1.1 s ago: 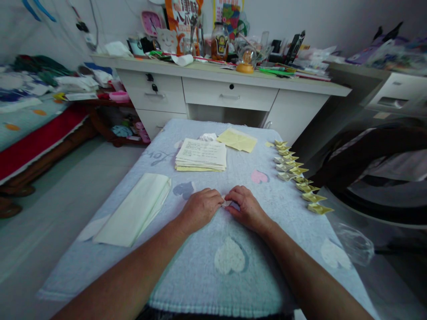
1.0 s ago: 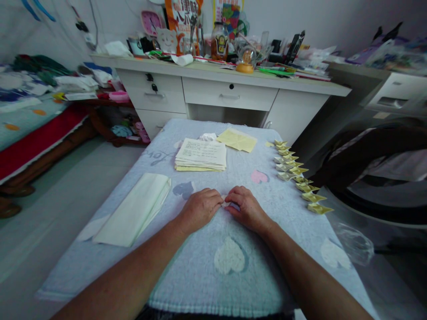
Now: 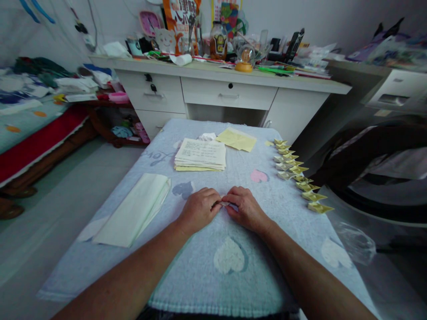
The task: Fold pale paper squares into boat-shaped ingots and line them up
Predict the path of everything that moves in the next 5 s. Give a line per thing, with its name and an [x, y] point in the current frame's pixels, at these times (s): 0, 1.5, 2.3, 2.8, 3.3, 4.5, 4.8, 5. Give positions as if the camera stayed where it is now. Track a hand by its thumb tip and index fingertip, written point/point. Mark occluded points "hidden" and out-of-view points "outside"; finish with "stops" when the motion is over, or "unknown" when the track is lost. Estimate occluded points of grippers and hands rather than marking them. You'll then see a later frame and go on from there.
right hand: [227, 207]/[220, 203] [230, 204]/[227, 205] [229, 199]/[228, 203] [228, 197]/[228, 202] [226, 197]/[229, 199] [227, 201]/[226, 197] stops

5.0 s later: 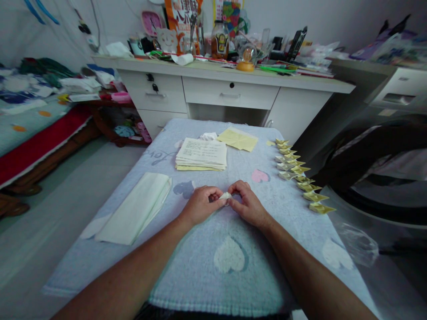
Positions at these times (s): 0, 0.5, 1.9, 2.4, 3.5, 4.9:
right hand: [228, 200]/[228, 196] [227, 197]/[227, 201] [228, 197]/[229, 202] [228, 195]/[232, 204] [221, 203]/[225, 205] [225, 196]/[228, 203]

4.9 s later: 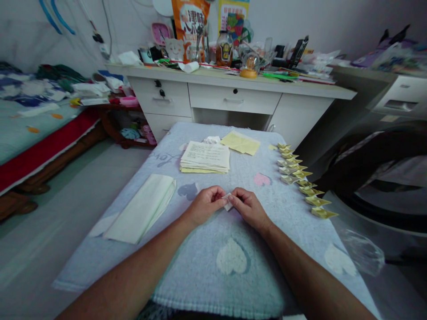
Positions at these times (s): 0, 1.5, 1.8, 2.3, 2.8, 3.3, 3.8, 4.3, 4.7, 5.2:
left hand: [229, 200]/[223, 200] [222, 206]/[223, 210] [224, 207]/[225, 207] [225, 209]/[224, 211] [222, 207]/[221, 209] [223, 207]/[223, 208] [225, 205]/[224, 209] [223, 202]/[220, 207] [222, 203]/[218, 207] [222, 203]/[218, 202]
right hand: [228, 198]/[231, 205] [232, 207]/[228, 207] [230, 208]/[227, 208] [227, 208]/[227, 212] [227, 207]/[227, 211] [229, 206]/[227, 208] [229, 206]/[228, 208] [229, 202]/[229, 206] stops

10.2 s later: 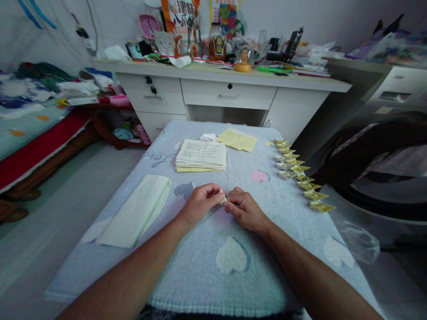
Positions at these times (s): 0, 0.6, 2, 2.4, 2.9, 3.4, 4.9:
left hand: [225, 195]/[223, 198] [223, 193]/[220, 197] [224, 197]/[223, 189] [225, 197]/[222, 191] [223, 196]/[222, 193] [218, 188]/[223, 193] [224, 198]/[217, 189]
right hand: [222, 204]/[230, 215] [223, 200]/[227, 213] [228, 199]/[227, 199] [225, 203]/[231, 193] [226, 202]/[231, 195] [228, 200]/[232, 196] [234, 188]/[235, 193]

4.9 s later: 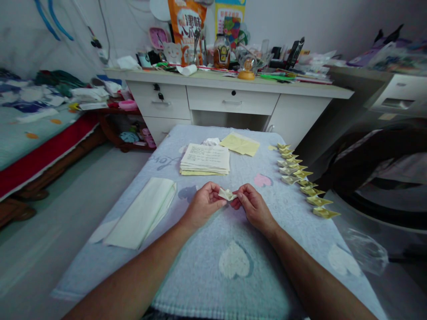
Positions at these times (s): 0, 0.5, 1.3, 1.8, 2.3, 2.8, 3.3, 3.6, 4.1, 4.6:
small pale folded paper ingot: [227, 195] [224, 197] [224, 199] [228, 202] [227, 201] [228, 200] [230, 199] [234, 199] [235, 195] [236, 195]
left hand: [228, 201]/[221, 193] [228, 203]/[225, 194] [229, 201]/[228, 198] [228, 201]/[229, 203] [228, 200]/[228, 202] [227, 197]/[228, 200] [225, 198]/[225, 193] [229, 205]/[230, 200] stops
right hand: [238, 192]/[238, 197] [235, 196]/[233, 199] [230, 203]/[233, 208] [229, 204]/[229, 207] [230, 202]/[230, 208] [232, 201]/[237, 210] [237, 196]/[237, 195] [238, 196]/[239, 194] [234, 201]/[237, 192] [234, 201]/[236, 192]

